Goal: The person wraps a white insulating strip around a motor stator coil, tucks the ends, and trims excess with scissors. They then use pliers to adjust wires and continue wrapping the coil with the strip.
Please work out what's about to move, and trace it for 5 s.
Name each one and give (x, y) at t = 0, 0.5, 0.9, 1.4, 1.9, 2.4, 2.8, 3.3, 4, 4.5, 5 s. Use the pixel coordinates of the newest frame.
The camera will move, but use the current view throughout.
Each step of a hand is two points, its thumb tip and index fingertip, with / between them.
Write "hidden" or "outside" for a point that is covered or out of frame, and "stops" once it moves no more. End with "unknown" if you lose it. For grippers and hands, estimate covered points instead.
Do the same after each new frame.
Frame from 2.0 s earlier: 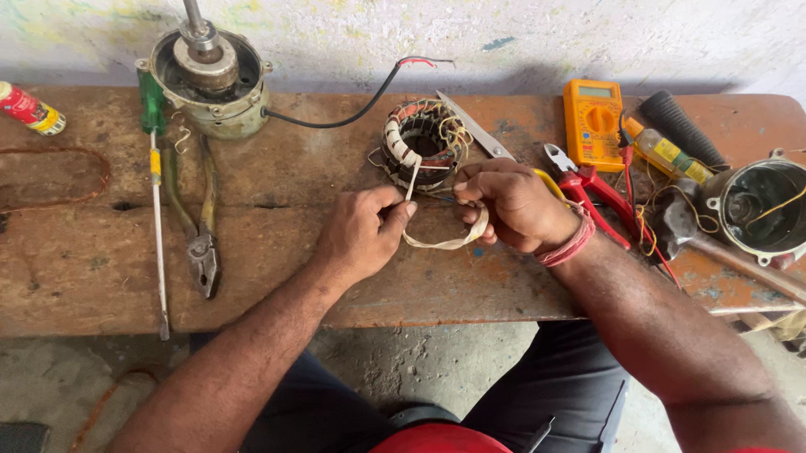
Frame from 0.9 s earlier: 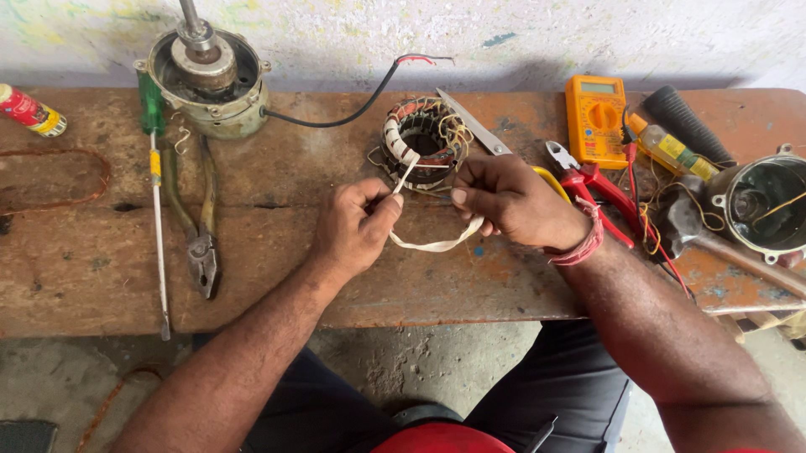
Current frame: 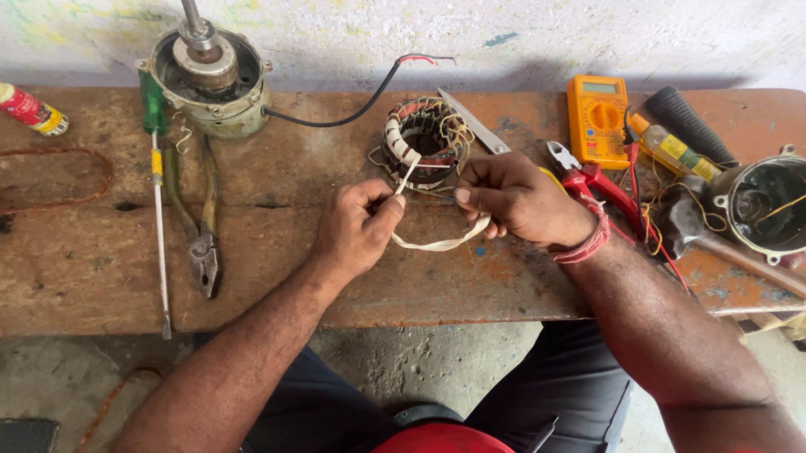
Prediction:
white insulating strip: (436, 245) (430, 251) (427, 250) (435, 253) (435, 251) (438, 252) (418, 196) (453, 173) (457, 167) stops
left hand: (399, 200)/(393, 217) (403, 201)/(397, 217) (409, 203)/(396, 216) (410, 206)/(397, 221) (410, 205)/(399, 217) (409, 205)/(398, 220) (410, 202)/(404, 203) (453, 172)/(446, 170) (417, 142)/(425, 132) (421, 145)/(420, 139) (418, 141)/(416, 141)
right hand: (460, 196)/(471, 209) (432, 198)/(447, 194) (437, 190)/(447, 183) (447, 136)/(424, 122) (427, 145)/(415, 152) (427, 143)/(423, 147) (468, 85)/(469, 76) (438, 153)/(436, 146) (461, 130)/(447, 131) (453, 130)/(440, 119) (438, 137)/(437, 137)

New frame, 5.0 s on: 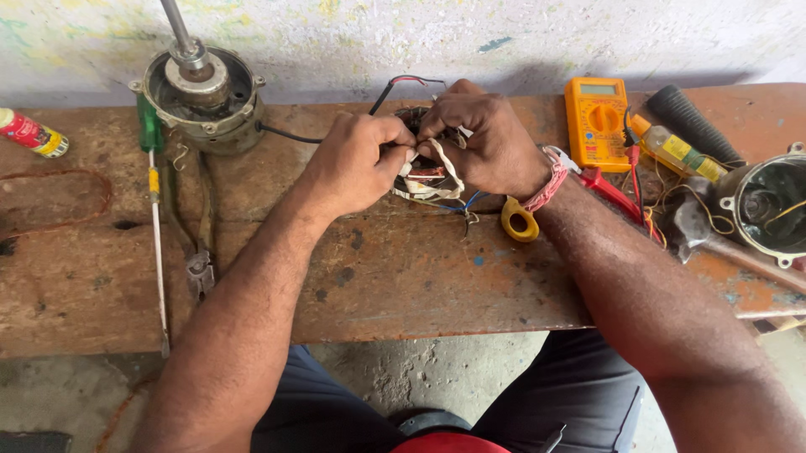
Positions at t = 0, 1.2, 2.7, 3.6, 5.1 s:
white insulating strip: (451, 176) (442, 174) (425, 176) (438, 179) (434, 144)
left hand: (409, 152)/(408, 152) (409, 144)/(411, 145) (406, 151)/(407, 148) (411, 155)/(414, 151) (419, 133)/(416, 126)
right hand: (429, 148)/(427, 148) (430, 147)/(431, 145) (430, 156)/(436, 141) (451, 156)/(436, 151) (454, 137)/(449, 132)

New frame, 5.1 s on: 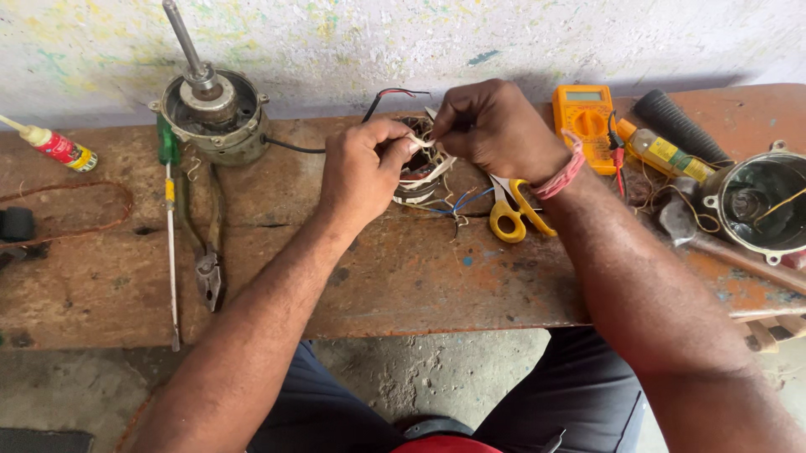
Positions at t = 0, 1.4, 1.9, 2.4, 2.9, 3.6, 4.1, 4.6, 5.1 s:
white insulating strip: (426, 151) (429, 162) (426, 208) (427, 206) (423, 205) (425, 202) (413, 197) stops
left hand: (411, 141)/(408, 135) (406, 157)/(402, 151) (412, 217)/(427, 206) (403, 227)/(418, 209) (419, 223)/(423, 208) (425, 242)/(436, 227) (423, 246)/(424, 240) (421, 244)/(423, 240) (422, 239)/(400, 252)
right hand: (444, 144)/(439, 140) (444, 151)/(450, 138) (434, 126)/(436, 120) (424, 161)/(421, 159) (414, 139)/(426, 138) (418, 144)/(433, 134) (438, 228)/(426, 214) (440, 229)/(426, 217) (447, 216)/(442, 209)

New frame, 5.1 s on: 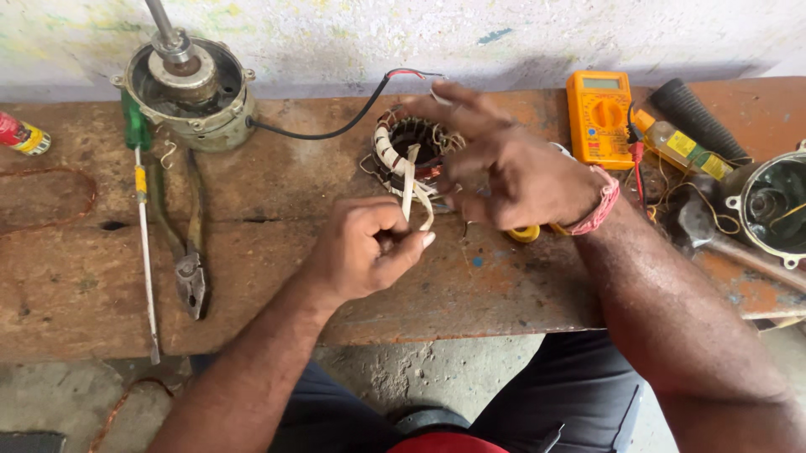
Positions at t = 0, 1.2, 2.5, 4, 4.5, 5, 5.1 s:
white insulating strip: (411, 191) (426, 140) (401, 188) (432, 169) (418, 167) stops
left hand: (427, 236)/(402, 249) (420, 229)/(414, 212) (392, 180)/(396, 160) (411, 177)/(396, 165) (406, 175)/(397, 162) (412, 179)/(403, 161) (415, 181)/(404, 158)
right hand: (458, 213)/(453, 205) (489, 63)/(495, 59) (412, 167)/(410, 165) (433, 175)/(429, 177) (432, 216)/(423, 210) (427, 216)/(414, 201) (446, 206)/(431, 189)

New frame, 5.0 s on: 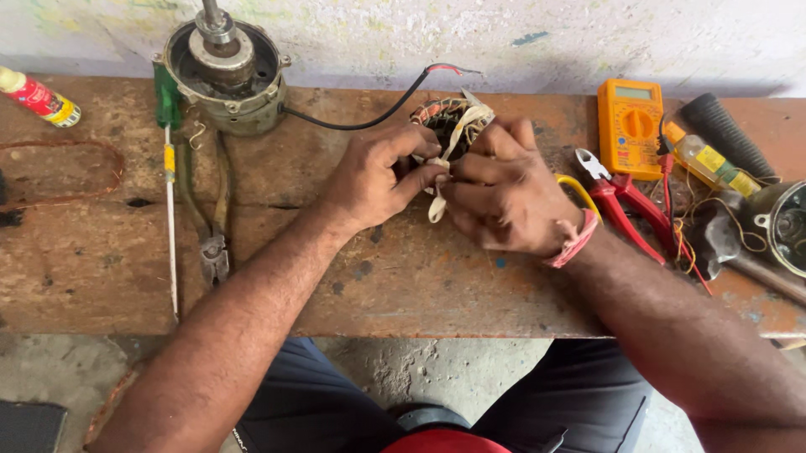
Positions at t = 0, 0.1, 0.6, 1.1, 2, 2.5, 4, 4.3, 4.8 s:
white insulating strip: (443, 159) (442, 161) (442, 169) (471, 126) (485, 132) (452, 148) stops
left hand: (439, 173)/(431, 154) (442, 174)/(433, 151) (443, 179)/(431, 153) (442, 176)/(429, 154) (443, 176)/(429, 153) (443, 177)/(430, 153) (449, 189)/(443, 152) (440, 172)/(436, 157) (452, 190)/(440, 161)
right hand: (453, 209)/(443, 193) (475, 199)/(462, 182) (474, 138)/(460, 131) (518, 67)/(516, 50) (584, 39)/(602, 15) (465, 135)/(471, 132) (469, 44)/(471, 84) (471, 40)/(473, 82) (476, 35)/(477, 80)

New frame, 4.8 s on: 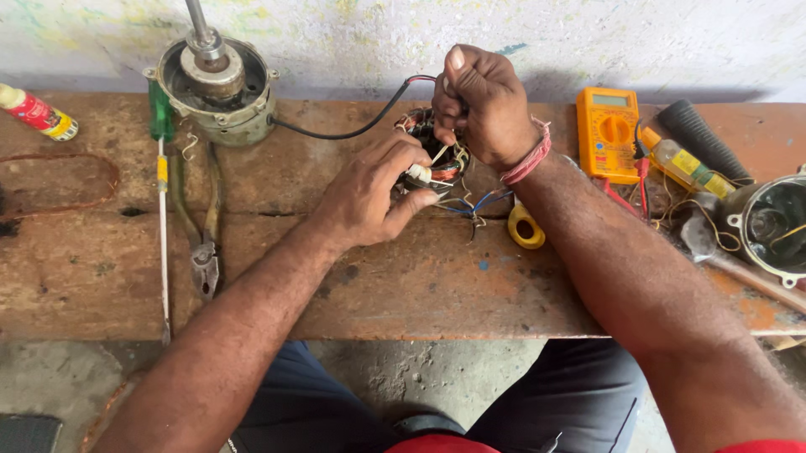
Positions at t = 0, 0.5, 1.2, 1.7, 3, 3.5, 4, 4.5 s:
white insulating strip: (437, 156) (437, 157) (436, 159) (429, 161) (428, 239) (451, 218) (405, 273) (402, 257)
left hand: (436, 197)/(423, 169) (438, 206)/(425, 153) (435, 209)/(416, 112) (426, 185)/(426, 157) (422, 244)/(430, 225) (413, 240)/(427, 231) (405, 215)/(418, 212) (414, 214)/(416, 213)
right hand: (455, 47)/(458, 90) (458, 49)/(459, 89) (463, 64)/(460, 104) (441, 113)/(452, 138) (457, 274)/(455, 267) (509, 180)/(512, 174) (439, 251)/(432, 232) (419, 248)/(416, 238)

